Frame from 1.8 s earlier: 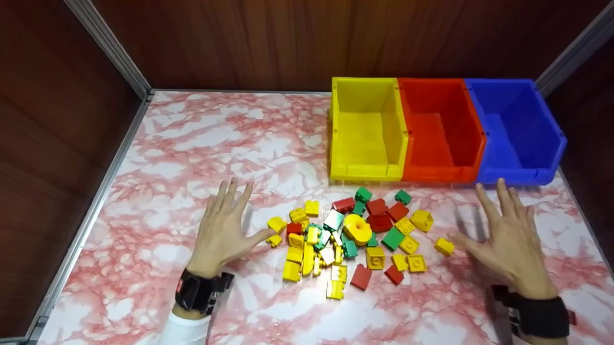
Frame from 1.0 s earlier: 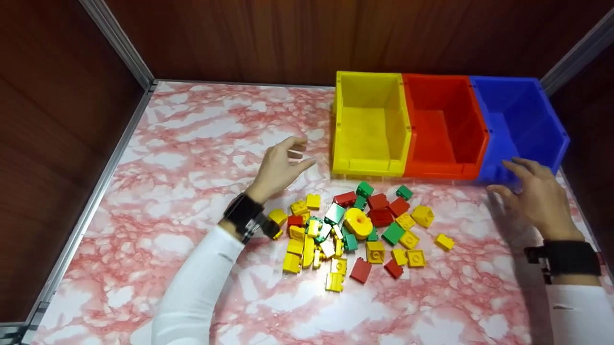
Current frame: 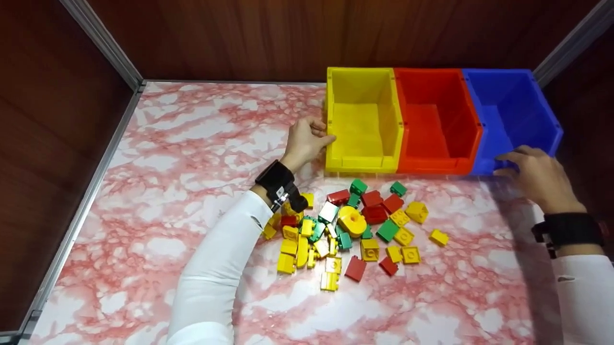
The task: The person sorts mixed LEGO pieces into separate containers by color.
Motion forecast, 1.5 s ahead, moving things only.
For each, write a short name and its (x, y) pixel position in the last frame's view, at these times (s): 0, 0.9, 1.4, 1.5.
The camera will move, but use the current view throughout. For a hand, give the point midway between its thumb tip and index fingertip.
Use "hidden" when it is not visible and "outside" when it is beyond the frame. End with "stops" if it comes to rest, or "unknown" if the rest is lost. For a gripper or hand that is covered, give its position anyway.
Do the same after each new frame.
joined yellow, red and blue bins: (437, 122) (407, 122) (385, 123) (380, 124)
left hand: (334, 130) (304, 130) (282, 132) (277, 132)
right hand: (499, 163) (469, 166) (447, 166) (443, 166)

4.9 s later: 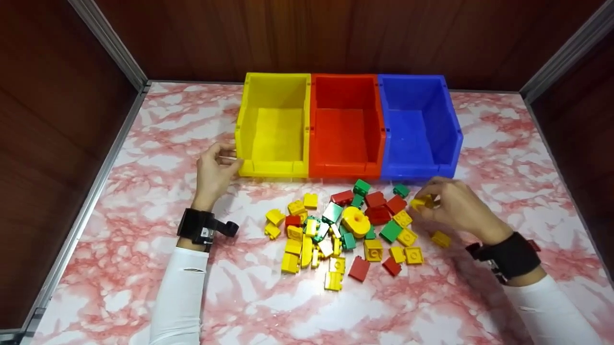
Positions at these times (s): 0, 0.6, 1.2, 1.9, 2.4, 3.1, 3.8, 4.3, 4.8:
large yellow brick: (422, 203) (415, 143) (400, 144) stops
small yellow brick: (440, 239) (440, 239) (440, 239) (440, 239) (440, 239) (441, 215) (417, 149) (415, 153) (412, 158)
right hand: (419, 204) (414, 144) (400, 144) (420, 160) (439, 224) (434, 221) (418, 152) (410, 152) (412, 169)

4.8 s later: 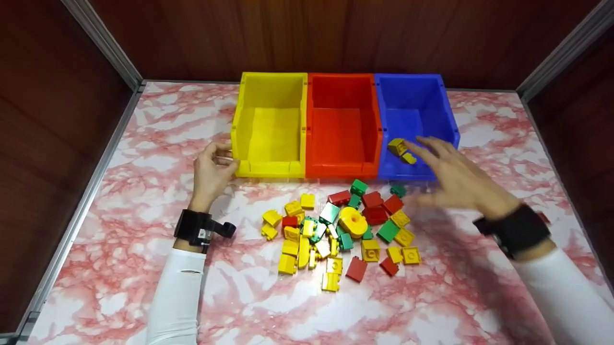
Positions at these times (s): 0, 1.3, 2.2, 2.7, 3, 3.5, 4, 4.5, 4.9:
square yellow brick: (412, 256) (417, 251) (403, 147) (398, 150) (395, 153) (390, 156) stops
square yellow brick: (404, 238) (404, 238) (404, 238) (404, 238) (404, 238) (404, 238) (404, 238) (411, 238) (416, 237)
right hand: (409, 169) (413, 254) (399, 149) (397, 151) (394, 151) (411, 177) (414, 234) (407, 242) (412, 241)

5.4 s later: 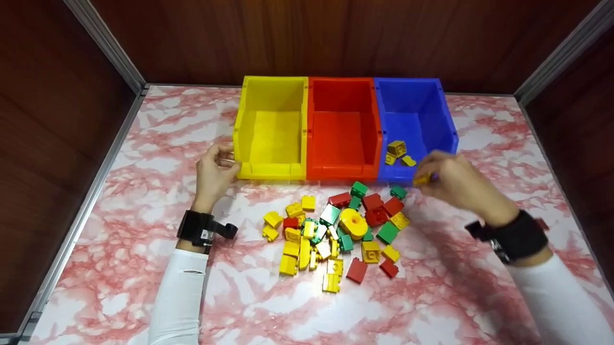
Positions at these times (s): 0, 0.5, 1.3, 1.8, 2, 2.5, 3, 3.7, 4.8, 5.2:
square yellow brick: (422, 179) (407, 148) (404, 157) (403, 162) stops
square red brick: (393, 206) (393, 206) (393, 206) (393, 206) (393, 206) (391, 205) (395, 200) (368, 142) (339, 152) (331, 154)
right hand: (420, 183) (407, 150) (405, 147) (409, 176) (404, 191) (388, 205) (390, 202) (362, 146) (331, 149) (331, 139)

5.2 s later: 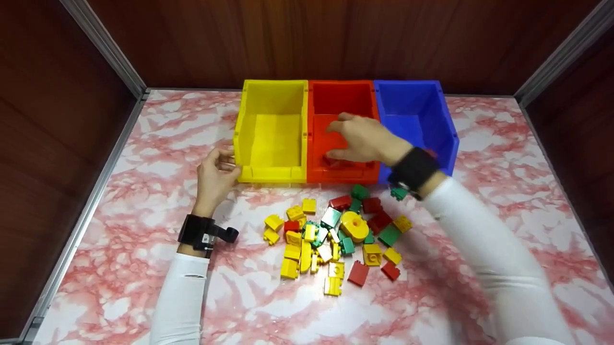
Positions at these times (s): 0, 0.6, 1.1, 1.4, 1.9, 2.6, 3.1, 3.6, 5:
small green brick: (398, 193) (398, 193) (396, 192) (402, 198) (420, 212) (423, 208) (389, 185) (314, 150) hidden
right hand: (331, 142) (396, 189) (401, 201) (404, 208) (421, 214) (418, 214) (387, 190) (313, 153) (265, 152)

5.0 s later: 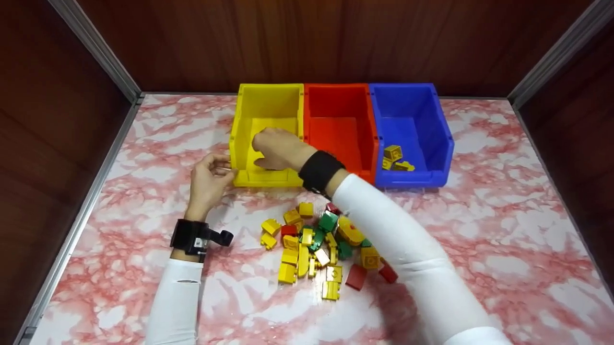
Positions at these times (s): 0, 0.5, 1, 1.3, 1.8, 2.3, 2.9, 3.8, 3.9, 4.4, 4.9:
square yellow brick: (399, 227) (399, 227) (399, 227) (399, 227) (403, 227) (411, 192) (392, 151) (388, 157) stops
right hand: (262, 156) (290, 162) (365, 192) (392, 213) (400, 230) (409, 197) (393, 154) (398, 149) (401, 152) (387, 200) (372, 225)

